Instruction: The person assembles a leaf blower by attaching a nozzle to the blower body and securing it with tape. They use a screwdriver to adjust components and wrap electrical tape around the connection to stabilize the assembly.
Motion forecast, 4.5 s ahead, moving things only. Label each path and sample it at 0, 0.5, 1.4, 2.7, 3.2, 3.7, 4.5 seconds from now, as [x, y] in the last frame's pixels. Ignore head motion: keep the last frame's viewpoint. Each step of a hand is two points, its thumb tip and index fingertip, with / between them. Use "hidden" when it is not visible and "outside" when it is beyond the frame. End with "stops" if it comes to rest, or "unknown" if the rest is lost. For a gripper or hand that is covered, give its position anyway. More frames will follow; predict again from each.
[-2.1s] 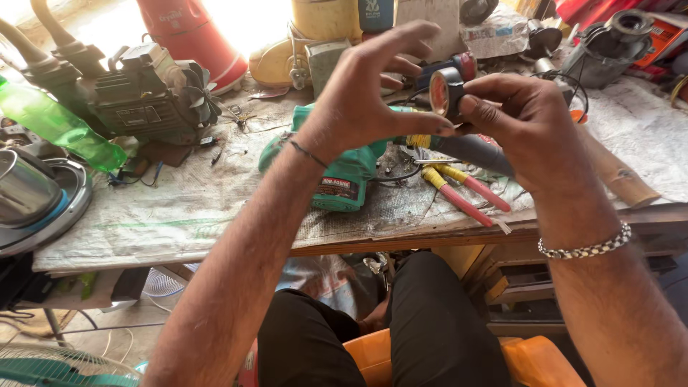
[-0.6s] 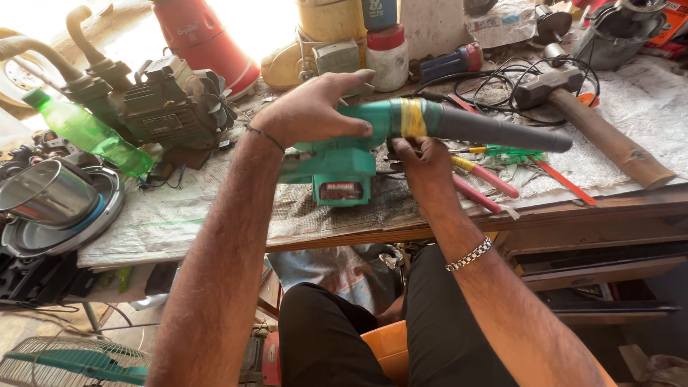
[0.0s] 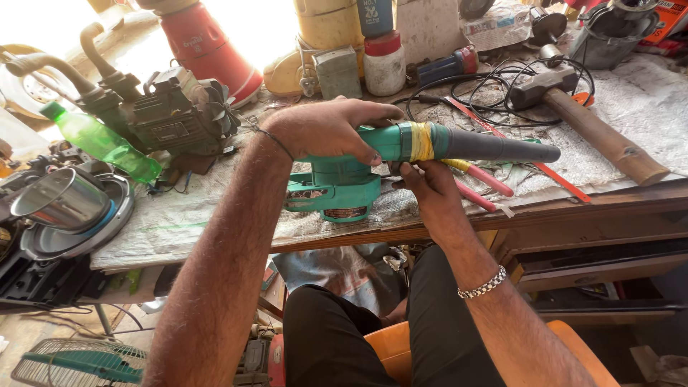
green leaf blower with grey nozzle: [349, 167] [342, 171] [337, 171] [340, 168] [340, 169] [335, 163] [336, 159]
left hand: [375, 168]/[398, 114] [376, 161]/[389, 115] [380, 157]/[384, 126] [380, 152]/[387, 125] [378, 148]/[384, 124] [371, 140]/[386, 125] [376, 146]/[385, 120]
right hand: [405, 167]/[394, 161] [404, 181]/[396, 177] [405, 163]/[398, 162] [405, 169]/[397, 165] [396, 184]/[394, 178] [400, 164]/[396, 161] [399, 164]/[395, 160]

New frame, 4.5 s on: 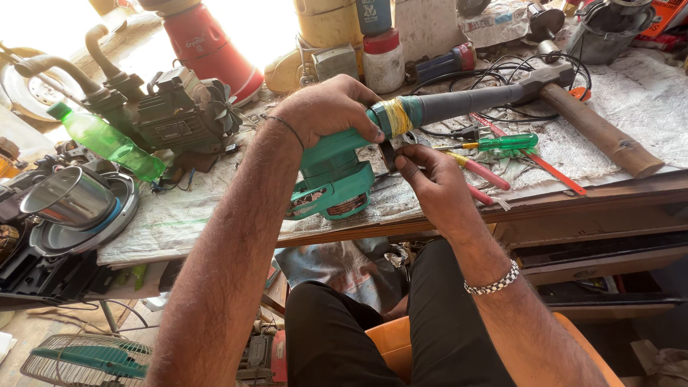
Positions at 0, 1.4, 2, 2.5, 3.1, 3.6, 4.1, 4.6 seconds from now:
green leaf blower with grey nozzle: [335, 156] [335, 148] [341, 152] [337, 154] [339, 161] [349, 170] [352, 171] [355, 167]
roll of black electrical tape: [387, 155] [356, 78] [371, 85] [373, 114] [375, 146] [371, 112] [361, 82] [367, 88]
left hand: [375, 142]/[384, 117] [374, 90]/[359, 62] [389, 101]/[369, 56] [380, 117]/[363, 77] [358, 142]/[337, 96] [385, 150]/[344, 94] [381, 116]/[353, 97] [376, 106]/[351, 91]
right hand: [398, 161]/[394, 157] [418, 133]/[423, 131] [390, 131]/[388, 115] [386, 139]/[380, 143] [389, 162]/[380, 157] [384, 137]/[374, 115] [370, 98]/[363, 79] [387, 78]/[388, 63]

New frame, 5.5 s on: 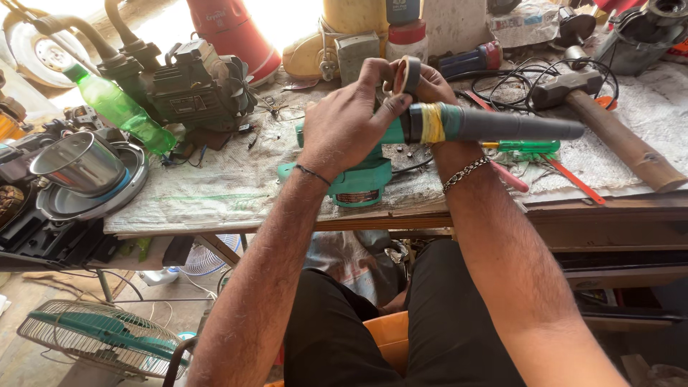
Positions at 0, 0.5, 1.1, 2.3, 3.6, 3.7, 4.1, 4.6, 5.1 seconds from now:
green leaf blower with grey nozzle: [369, 161] [373, 127] [370, 116] [359, 146] [364, 137] [361, 136] [364, 133] [357, 146] [354, 138]
roll of black electrical tape: [406, 77] [402, 80] [392, 139] [395, 127] [393, 75] [389, 71] [397, 79] [396, 142] [404, 148]
left hand: [409, 99]/[385, 75] [399, 139]/[389, 76] [375, 134]/[383, 86] [375, 143]/[389, 96] [404, 86]/[384, 88] [399, 85]/[377, 91] [407, 92]/[379, 97] [385, 135]/[391, 94] [394, 136]/[391, 107]
right hand: [408, 63]/[388, 68] [415, 72]/[403, 73] [395, 141]/[395, 129] [386, 147]/[391, 128] [433, 77]/[436, 70] [442, 134]/[447, 135] [415, 95]/[405, 89] [403, 131]/[397, 127] [411, 152]/[403, 136]

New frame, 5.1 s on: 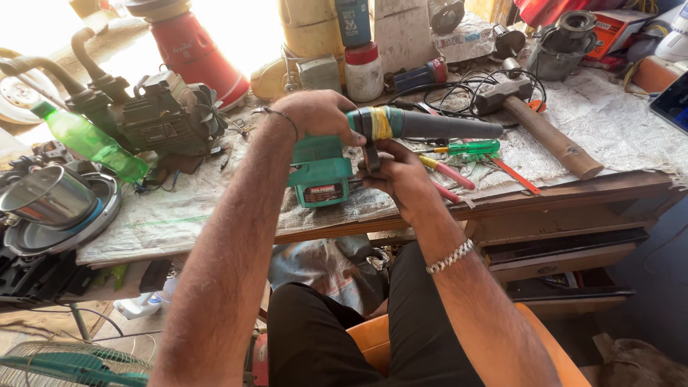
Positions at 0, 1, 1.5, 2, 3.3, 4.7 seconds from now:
green leaf blower with grey nozzle: [323, 153] [333, 156] [324, 149] [322, 148] [305, 157] [314, 141]
roll of black electrical tape: [371, 158] [366, 84] [346, 82] [341, 81] [341, 136] hidden
left hand: [359, 148]/[355, 122] [381, 106]/[356, 117] [357, 98]/[333, 120] [354, 102]/[334, 121] [339, 128]/[326, 105] [352, 81]/[347, 103]
right hand: [377, 161]/[369, 147] [401, 65]/[399, 61] [368, 132]/[363, 121] [357, 89]/[341, 72] [320, 129]/[326, 124] [449, 124]/[471, 107]

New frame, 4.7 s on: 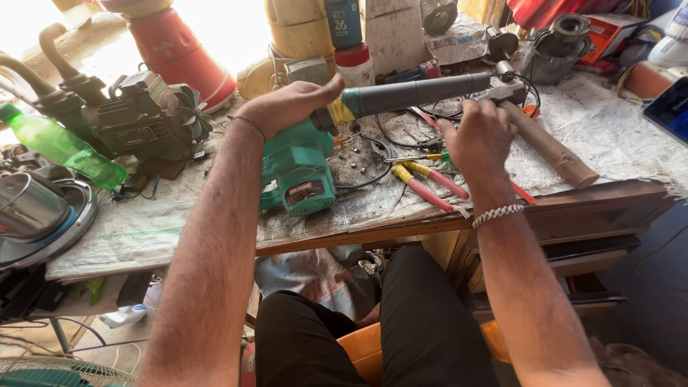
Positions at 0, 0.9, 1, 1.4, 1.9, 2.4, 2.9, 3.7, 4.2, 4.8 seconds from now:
green leaf blower with grey nozzle: [303, 145] [313, 142] [313, 143] [314, 143] [319, 141] [315, 141] [307, 138] [305, 137] [301, 141] [293, 145]
left hand: [342, 84]/[337, 105] [336, 59]/[337, 91] [334, 57]/[337, 89] [330, 61]/[329, 99] [356, 78]/[328, 118] [339, 73]/[321, 106] [297, 163]/[276, 156] [299, 182]/[271, 166] [297, 186]/[268, 169] [295, 192]/[266, 177]
right hand: [441, 127]/[464, 110] [345, 125]/[338, 92] [339, 127]/[337, 91] [342, 127]/[340, 83] [489, 79]/[488, 73] [469, 92]/[475, 87] [487, 94]/[492, 79] [510, 73]/[518, 70] [497, 73]/[504, 65] [431, 138]/[428, 126]

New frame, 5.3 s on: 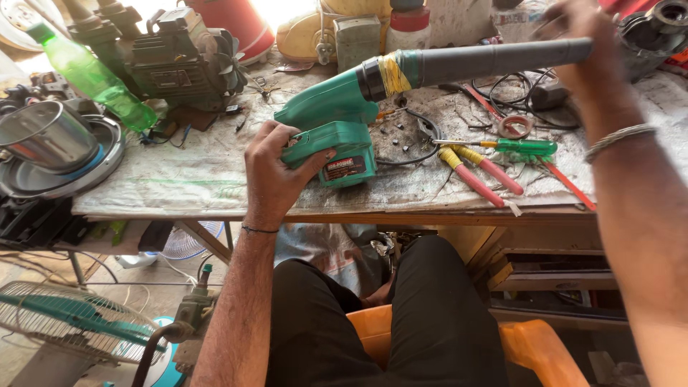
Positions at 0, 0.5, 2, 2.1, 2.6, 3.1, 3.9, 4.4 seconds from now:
green leaf blower with grey nozzle: [338, 108] [328, 103] [328, 136] [323, 137] [315, 123] stops
black power cord: [500, 95] [500, 95] [452, 124] [448, 128] [462, 160] [446, 126] [390, 112] [347, 77]
left hand: [332, 154]/[305, 138] [315, 135]/[288, 132] [275, 148]/[287, 152] [270, 149]/[282, 151] [258, 130]/[266, 133] [310, 166]/[290, 150] [348, 179]/[349, 176] [288, 165]/[295, 156]

